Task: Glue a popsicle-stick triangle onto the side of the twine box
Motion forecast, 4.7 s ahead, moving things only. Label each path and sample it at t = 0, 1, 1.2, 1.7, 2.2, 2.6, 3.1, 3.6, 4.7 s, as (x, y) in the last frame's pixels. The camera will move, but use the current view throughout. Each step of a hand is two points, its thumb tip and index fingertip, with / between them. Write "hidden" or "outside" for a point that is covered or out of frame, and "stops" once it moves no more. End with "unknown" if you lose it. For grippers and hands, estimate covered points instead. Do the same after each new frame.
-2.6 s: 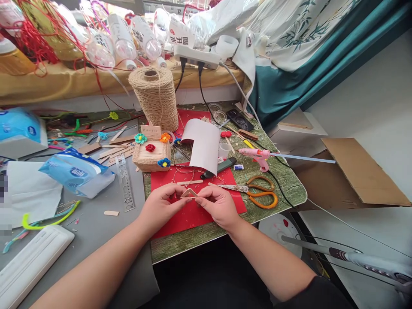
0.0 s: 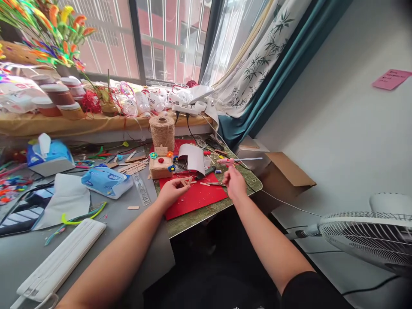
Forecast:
popsicle-stick triangle: (185, 181) (200, 186) (205, 197) (196, 192) (214, 184) (210, 177) (204, 178) (204, 178) (207, 181)
left hand: (192, 187)/(187, 190) (207, 191)/(199, 195) (211, 202)/(203, 205) (204, 196)/(196, 201) (218, 189)/(215, 188) (204, 182)/(200, 179) stops
right hand: (224, 165)/(224, 171) (219, 179)/(212, 185) (212, 189)/(203, 193) (224, 170)/(219, 175) (219, 182)/(216, 184) (210, 177)/(209, 179) (203, 178)/(205, 182) stops

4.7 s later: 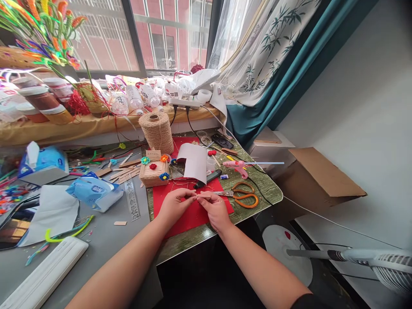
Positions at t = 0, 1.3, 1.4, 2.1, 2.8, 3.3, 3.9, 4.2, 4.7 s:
left hand: (196, 197)/(196, 197) (193, 200)/(197, 201) (193, 200)/(196, 201) (195, 201)/(197, 200) (195, 201)/(195, 200) (194, 201)/(197, 201) (186, 193)/(186, 195) (196, 202)/(200, 199) (195, 201)/(199, 200)

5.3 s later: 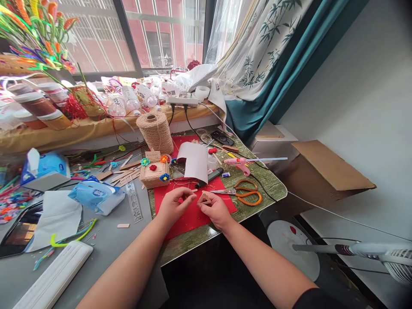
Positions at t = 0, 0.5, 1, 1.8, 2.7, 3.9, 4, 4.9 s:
popsicle-stick triangle: (205, 199) (199, 205) (209, 198) (212, 197) (212, 196) (193, 205) (185, 208) (185, 208)
twine box with flowers: (154, 173) (154, 173) (154, 173) (158, 174) (167, 207) (185, 213) (183, 213) (188, 213)
left hand: (195, 198)/(197, 193) (196, 206)/(193, 203) (179, 185)/(181, 190) (153, 181)/(151, 179) (157, 200)/(152, 199) (189, 225)/(175, 201) (184, 224)/(176, 202) (182, 222)/(180, 212)
right hand: (197, 205)/(201, 207) (198, 208)/(201, 212) (209, 200)/(208, 201) (213, 202)/(210, 198) (215, 201)/(209, 196) (190, 207)/(188, 197) (189, 207)/(186, 207) (198, 226)/(189, 214)

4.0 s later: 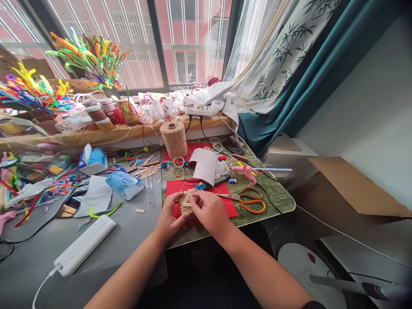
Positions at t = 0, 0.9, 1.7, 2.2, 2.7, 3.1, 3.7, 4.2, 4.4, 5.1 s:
popsicle-stick triangle: (189, 199) (190, 200) (188, 200) (188, 202) (192, 210) (191, 227) (191, 234) (193, 230) (193, 228) (193, 222)
left hand: (188, 213)/(183, 194) (186, 212)/(186, 203) (185, 206)/(185, 196) (185, 203)/(185, 197) (189, 208)/(186, 208) (194, 220)/(186, 221) (197, 221)/(190, 224) (197, 218)/(190, 221) (199, 218)/(192, 221) (197, 213)/(194, 219)
right hand: (193, 199)/(191, 199) (199, 217)/(192, 204) (194, 215)/(190, 199) (196, 217)/(189, 200) (198, 211)/(191, 204) (199, 218)/(190, 214) (201, 221)/(194, 220) (200, 215)/(194, 217) (200, 212)/(198, 216) (210, 207)/(212, 218)

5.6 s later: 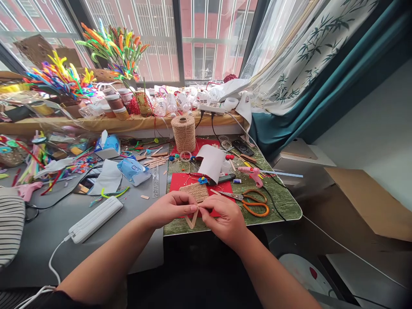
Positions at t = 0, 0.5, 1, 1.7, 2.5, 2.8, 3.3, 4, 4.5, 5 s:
popsicle-stick triangle: (192, 218) (188, 196) (189, 193) (186, 192) (190, 191) stops
left hand: (198, 207)/(196, 213) (190, 192)/(189, 195) (192, 185)/(189, 191) (178, 179)/(180, 182) (186, 196)/(191, 184) (187, 196)/(192, 185) (184, 193)/(190, 185) stops
right hand: (202, 210)/(197, 212) (217, 200)/(209, 198) (201, 202)/(195, 195) (196, 198)/(191, 194) (198, 206)/(197, 192) (201, 206)/(195, 193) stops

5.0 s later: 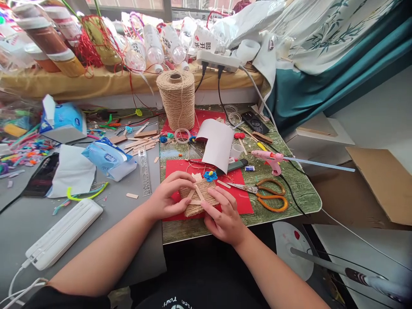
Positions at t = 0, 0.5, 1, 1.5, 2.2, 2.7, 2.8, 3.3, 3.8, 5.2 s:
popsicle-stick triangle: (196, 197) (196, 200) (195, 219) (227, 201) (214, 193) (203, 192) (204, 188) (185, 176) (184, 177) (176, 170)
twine box with flowers: (198, 197) (199, 199) (199, 192) (199, 190) (194, 183) (197, 184) (195, 182) (189, 173) (187, 171) (175, 166)
left hand: (191, 199)/(197, 190) (192, 224)/(193, 185) (193, 225)/(200, 212) (185, 207)/(196, 181) (183, 197)/(182, 175) (186, 200)/(180, 179) (187, 196)/(183, 171) (178, 177)/(176, 157) (177, 178)/(174, 159) (168, 174)/(160, 156)
right hand: (210, 213)/(202, 205) (207, 216)/(202, 210) (201, 221)/(199, 211) (228, 199)/(227, 196) (216, 195)/(217, 172) (209, 192)/(218, 163) (208, 187)/(210, 166) (190, 178)/(203, 160) (192, 184)/(204, 161) (189, 183)/(184, 189)

